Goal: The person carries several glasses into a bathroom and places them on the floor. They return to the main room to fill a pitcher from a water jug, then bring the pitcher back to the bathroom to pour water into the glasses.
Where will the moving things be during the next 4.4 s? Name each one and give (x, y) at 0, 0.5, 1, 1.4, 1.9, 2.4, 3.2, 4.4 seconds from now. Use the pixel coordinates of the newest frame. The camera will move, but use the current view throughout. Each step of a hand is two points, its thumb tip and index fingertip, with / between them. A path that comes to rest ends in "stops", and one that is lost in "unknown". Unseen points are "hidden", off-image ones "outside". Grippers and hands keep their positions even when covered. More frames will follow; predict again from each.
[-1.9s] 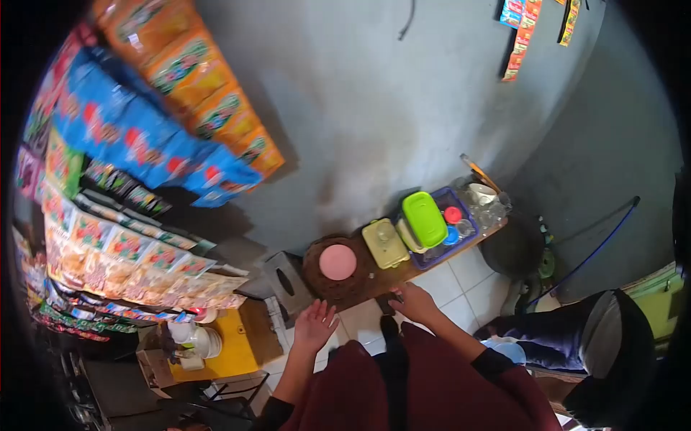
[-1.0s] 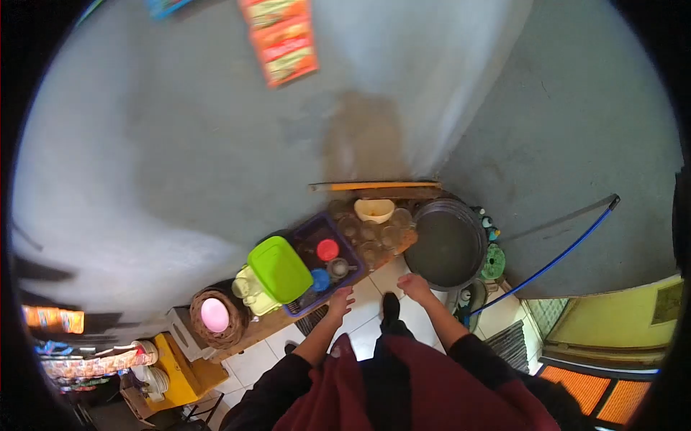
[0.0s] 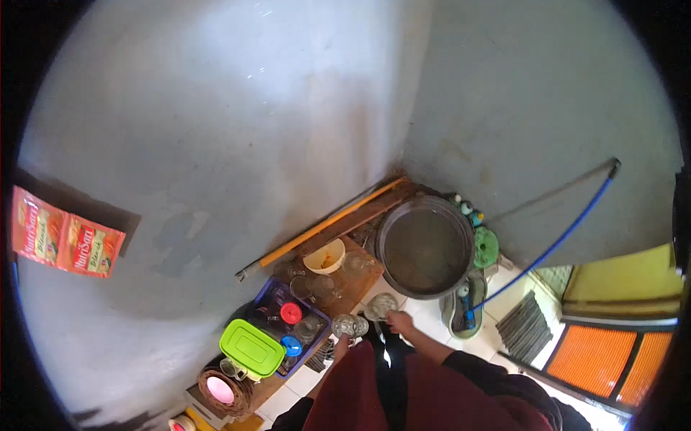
clear glass mugs: (349, 326) (368, 302) (512, 317) (543, 297) (613, 299) (643, 298) (643, 255) (592, 188)
clear glass mugs: (380, 308) (494, 322) (557, 336) (585, 332) (619, 323) (643, 309) (642, 277) (587, 212)
left hand: (348, 336)/(351, 339) (353, 308)/(352, 320) (479, 323)/(477, 330) (511, 299)/(506, 309) (590, 299)/(584, 307) (628, 297)/(625, 303) (632, 258)/(630, 262) (589, 194)/(587, 199)
right hand: (383, 318)/(387, 321) (495, 330)/(484, 339) (554, 342)/(543, 351) (583, 341)/(574, 349) (618, 332)/(609, 339) (641, 316)/(635, 321) (645, 281)/(642, 288) (591, 210)/(589, 212)

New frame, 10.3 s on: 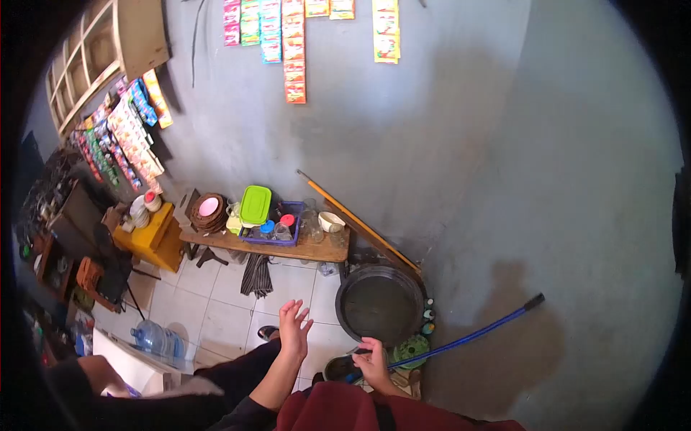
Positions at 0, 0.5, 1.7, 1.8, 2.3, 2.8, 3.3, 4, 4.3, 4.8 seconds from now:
left hand: (296, 306)/(294, 302) (257, 303)/(258, 301) (136, 252)/(139, 252) (131, 257)/(133, 256) (93, 272)/(95, 271) (77, 285)/(78, 285) (63, 299)/(63, 298) (42, 318)/(43, 317) unknown
right hand: (355, 356)/(366, 340) (348, 325)/(350, 319) (168, 227)/(170, 228) (155, 225)/(156, 227) (103, 243)/(105, 246) (85, 251)/(86, 254) (65, 274)/(65, 276) (46, 302)/(46, 303) (42, 295)/(43, 296) unknown

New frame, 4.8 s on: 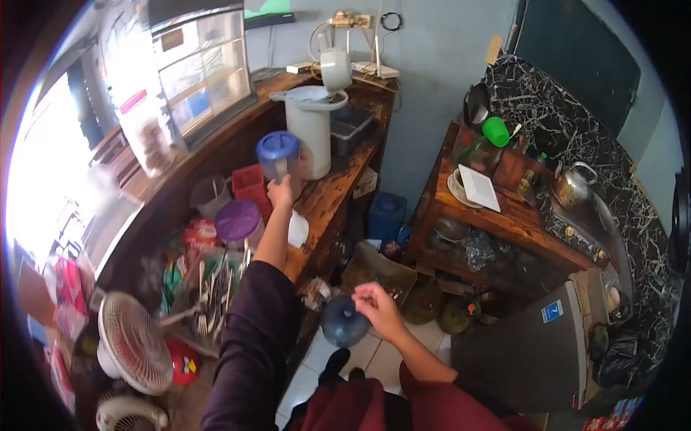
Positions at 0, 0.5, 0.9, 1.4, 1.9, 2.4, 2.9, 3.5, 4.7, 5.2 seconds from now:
translucent plastic pitcher: (282, 171) (309, 168) (402, 310) outside outside hidden hidden hidden hidden hidden
round blue pitcher lid: (278, 145) (310, 144) (468, 290) outside hidden hidden hidden hidden hidden hidden
left hand: (286, 175)/(274, 179) (292, 175)/(294, 182) (418, 257)/(407, 268) (470, 398)/(460, 393) outside unknown
right hand: (360, 298)/(359, 289) (417, 287)/(418, 280) (450, 294)/(463, 279) outside unknown

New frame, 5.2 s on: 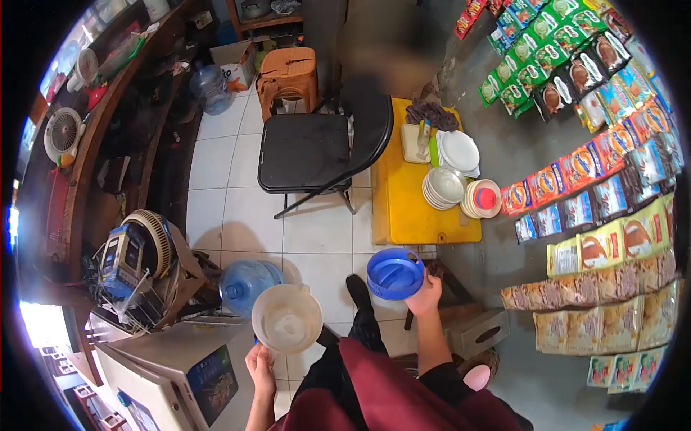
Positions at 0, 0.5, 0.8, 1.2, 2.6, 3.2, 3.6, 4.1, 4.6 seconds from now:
translucent plastic pitcher: (287, 319) (328, 301) (306, 300) (258, 327) (325, 345) (329, 348) (352, 344) (367, 335) (369, 331)
round blue pitcher lid: (395, 274) (429, 226) (427, 223) hidden hidden (432, 243) stops
large blue water jug: (249, 287) (249, 287) (249, 287) (249, 287) (255, 299) (282, 321) (294, 317) (304, 305) (303, 301)
left hand: (262, 346)/(271, 359) (314, 327)/(326, 332) (303, 331)/(319, 330) (273, 347)/(282, 341) (333, 336)/(334, 330) (337, 338)/(340, 338) (353, 332)/(356, 332) (365, 324)/(367, 324) (366, 321)/(368, 320)
right hand: (426, 276)/(420, 259) (433, 236)/(430, 233) (428, 219)/(430, 221) (262, 219)/(256, 214) (254, 304)/(244, 313) (306, 345)/(304, 353) (335, 339)/(334, 344) (352, 325)/(351, 330) (352, 322)/(351, 327)

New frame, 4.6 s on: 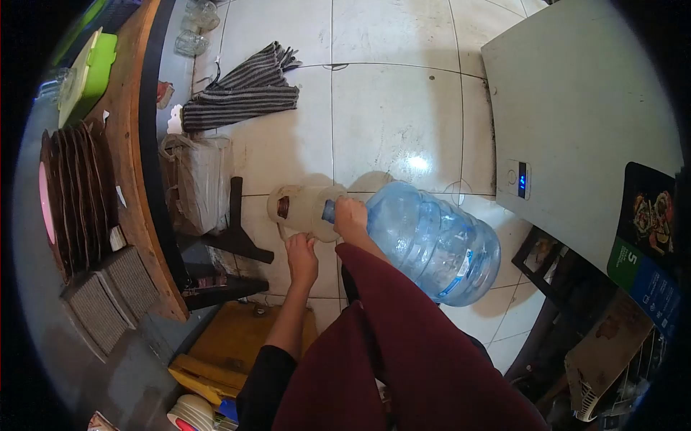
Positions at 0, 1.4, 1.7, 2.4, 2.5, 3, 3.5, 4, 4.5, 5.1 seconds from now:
translucent plastic pitcher: (303, 210) (306, 214) (306, 214) (310, 216) (310, 216) (311, 221) (311, 222) (309, 222) (311, 227) (351, 249)
large blue water jug: (426, 240) (431, 240) (433, 241) (435, 242) (435, 243) (436, 244) (436, 244) (434, 245) (436, 245) (451, 264)
left hand: (312, 240)/(307, 237) (317, 243)/(314, 240) (314, 243)/(311, 240) (323, 244)/(311, 242) (321, 244)/(310, 242) (320, 246)/(309, 246) (320, 246)/(309, 245) (320, 246)/(310, 245) (320, 250)/(310, 248) (336, 271)/(323, 263)
right hand: (341, 219)/(343, 207) (343, 228)/(346, 216) (342, 229)/(346, 216) (346, 236)/(348, 223) (345, 236)/(348, 222) (348, 241)/(350, 227) (346, 240)/(348, 225) (345, 242)/(348, 228) (349, 244)/(351, 231) (388, 283)/(390, 264)

